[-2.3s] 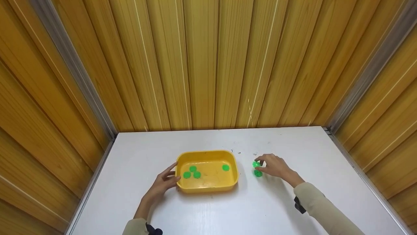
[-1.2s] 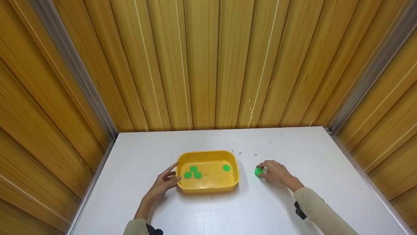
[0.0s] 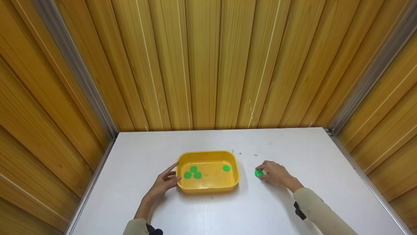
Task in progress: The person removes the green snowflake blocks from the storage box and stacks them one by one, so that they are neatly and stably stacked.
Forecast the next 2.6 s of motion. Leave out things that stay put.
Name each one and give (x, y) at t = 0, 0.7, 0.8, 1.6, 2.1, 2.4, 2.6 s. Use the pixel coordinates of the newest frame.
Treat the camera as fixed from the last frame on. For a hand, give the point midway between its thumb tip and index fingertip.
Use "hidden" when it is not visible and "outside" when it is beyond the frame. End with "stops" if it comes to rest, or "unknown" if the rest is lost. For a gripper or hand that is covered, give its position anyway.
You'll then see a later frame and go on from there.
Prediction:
right hand: (261, 176) (261, 176) (261, 176) (259, 177) (259, 175) (256, 165) (247, 157)

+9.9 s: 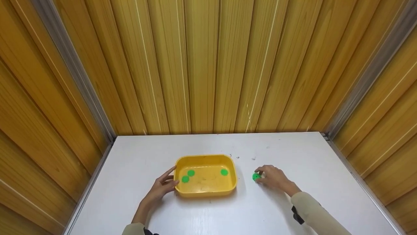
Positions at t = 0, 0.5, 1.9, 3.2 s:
green snowflake block: (191, 173) (191, 173) (190, 172) (201, 175)
right hand: (260, 179) (251, 165) (194, 174) (204, 178)

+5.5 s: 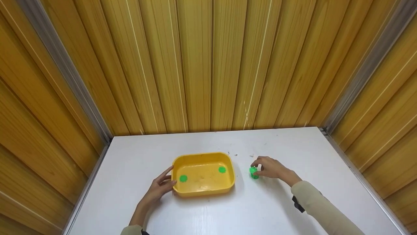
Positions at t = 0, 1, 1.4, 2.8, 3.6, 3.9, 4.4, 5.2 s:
right hand: (256, 173) (258, 177) (258, 176) (259, 176) (256, 169) (240, 160) (215, 161) (187, 179)

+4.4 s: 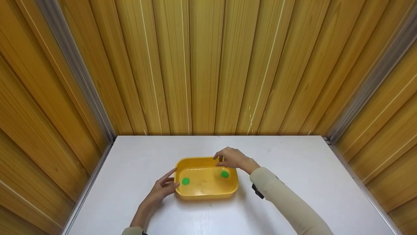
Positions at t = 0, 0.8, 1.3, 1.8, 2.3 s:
green snowflake block: (186, 181) (186, 181) (186, 185) (198, 178) (208, 173)
right hand: (219, 165) (189, 182) (189, 185) (201, 181) (211, 176)

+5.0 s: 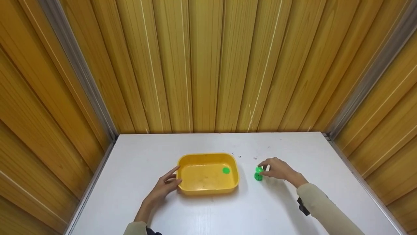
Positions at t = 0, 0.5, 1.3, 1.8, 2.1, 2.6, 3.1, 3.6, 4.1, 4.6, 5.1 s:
right hand: (263, 173) (262, 177) (262, 178) (262, 177) (262, 178) (262, 177) (263, 173) (256, 167) (237, 164) (217, 166) (224, 171)

